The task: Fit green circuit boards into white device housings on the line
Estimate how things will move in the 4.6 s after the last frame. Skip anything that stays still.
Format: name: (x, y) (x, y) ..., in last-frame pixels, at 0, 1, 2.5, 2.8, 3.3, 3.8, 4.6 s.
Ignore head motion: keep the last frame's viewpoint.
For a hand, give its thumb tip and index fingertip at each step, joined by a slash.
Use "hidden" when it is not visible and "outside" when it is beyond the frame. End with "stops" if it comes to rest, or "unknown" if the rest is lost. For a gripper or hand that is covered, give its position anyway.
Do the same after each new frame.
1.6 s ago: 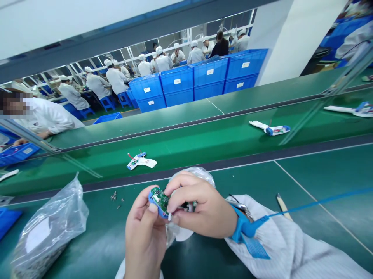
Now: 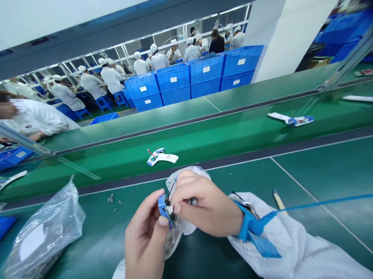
white and blue housing with circuit board: (176, 217) (180, 226) (223, 129) (239, 130) stops
white and blue housing with circuit board: (161, 157) (161, 157) (161, 157) (200, 147) (175, 217) (176, 224) (172, 215)
left hand: (164, 209)/(160, 192) (173, 211)/(171, 195) (181, 211)/(175, 188) (178, 216)/(180, 199) (158, 190)/(164, 191) (172, 201)/(171, 193) (172, 214)/(160, 197)
right hand: (173, 202)/(178, 218) (185, 206)/(195, 223) (219, 132)/(221, 130) (206, 148)/(208, 144) (185, 182)/(186, 186) (189, 191)/(188, 194) (161, 210)/(171, 215)

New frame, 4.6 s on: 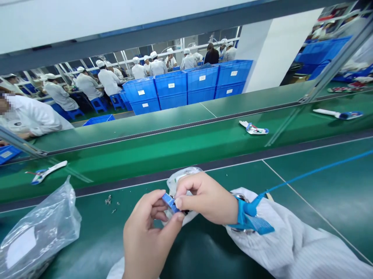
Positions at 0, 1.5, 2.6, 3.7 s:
white and blue housing with circuit board: (180, 208) (185, 221) (193, 200) (264, 135)
left hand: (177, 208)/(165, 193) (182, 214)/(175, 191) (187, 214)/(176, 184) (77, 223)/(71, 228)
right hand: (168, 203)/(178, 209) (185, 203)/(197, 223) (189, 174)/(194, 183) (212, 195)/(210, 197)

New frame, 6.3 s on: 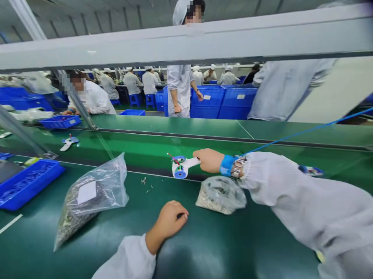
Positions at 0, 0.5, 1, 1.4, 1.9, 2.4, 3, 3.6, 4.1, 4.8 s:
white and blue housing with circuit board: (184, 165) (234, 265) (246, 250) (237, 207) (233, 206) (221, 209) (221, 214) (218, 217) (216, 222) (209, 221)
left hand: (191, 214)/(188, 214) (222, 230)/(227, 224) (261, 249)/(257, 229) (250, 208)/(236, 188) (247, 197)/(234, 179) (234, 190)/(222, 176) (241, 195)/(228, 178) (255, 205)/(247, 186) (258, 205)/(247, 187) (264, 214)/(237, 185)
right hand: (195, 163)/(196, 162) (256, 234)/(237, 231) outside/(242, 274) (259, 196)/(255, 198) (256, 182)/(257, 190) (244, 204)/(241, 200) (245, 190)/(249, 196) (257, 197)/(268, 215) (258, 199)/(274, 216) (256, 200)/(274, 215)

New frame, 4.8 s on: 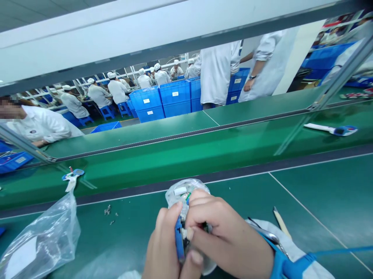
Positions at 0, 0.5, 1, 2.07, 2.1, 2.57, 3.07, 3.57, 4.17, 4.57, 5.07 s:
white and blue housing with circuit board: (185, 236) (182, 229) (182, 219) (236, 147) stops
white and blue housing with circuit board: (73, 177) (73, 177) (73, 177) (95, 174) (96, 173) (125, 150) (207, 202) (212, 191) (201, 220) (195, 217) (187, 218)
left hand: (195, 242)/(179, 204) (177, 225)/(171, 206) (177, 223)/(174, 200) (107, 177)/(100, 177) (106, 177)/(100, 178) (127, 159)/(123, 157) (174, 221)/(170, 198) (193, 208)/(203, 207) (182, 215)/(176, 195) (182, 215)/(174, 198) (167, 214)/(164, 193)
right hand: (189, 223)/(204, 241) (184, 216)/(192, 238) (184, 214)/(182, 229) (202, 171)/(200, 171) (201, 172)/(200, 171) (193, 172)/(191, 176) (216, 162)/(190, 183) (197, 165)/(189, 178) (190, 199)/(187, 199) (189, 193)/(193, 205) (176, 210)/(177, 210)

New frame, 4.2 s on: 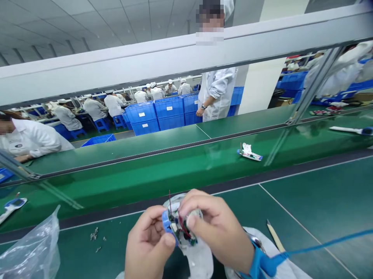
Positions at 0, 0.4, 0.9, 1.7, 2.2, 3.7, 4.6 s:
white and blue housing with circuit board: (189, 236) (184, 233) (178, 236) (172, 236) (186, 230) (184, 239) (175, 231)
left hand: (174, 234)/(168, 212) (175, 233)/(167, 215) (160, 233)/(156, 211) (144, 213)/(148, 202) (165, 222)/(166, 205) (187, 241)/(184, 222) (170, 232)/(170, 216)
right hand: (182, 215)/(179, 215) (182, 209)/(185, 222) (169, 228)/(169, 229) (172, 232)/(172, 248) (178, 210)/(182, 227) (194, 235)/(205, 244) (181, 227)/(184, 251)

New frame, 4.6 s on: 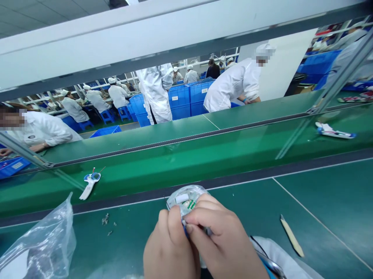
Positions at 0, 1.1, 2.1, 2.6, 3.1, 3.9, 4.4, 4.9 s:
white and blue housing with circuit board: (186, 226) (248, 150) stops
white and blue housing with circuit board: (90, 184) (103, 182) (200, 204) (202, 201) (196, 210) (186, 219) (185, 216) (183, 213)
left hand: (179, 225)/(179, 209) (129, 170)/(123, 168) (183, 211)/(183, 194) (190, 222)/(184, 200) (190, 210)/(192, 209) (189, 224)/(182, 206) (171, 208)/(162, 195) (174, 207)/(165, 192)
right hand: (192, 221)/(195, 246) (200, 191)/(197, 194) (216, 177)/(199, 186) (226, 230)/(199, 191) (196, 275)/(193, 226) (184, 214)/(188, 225) (196, 196)/(186, 195) (191, 193)/(183, 200)

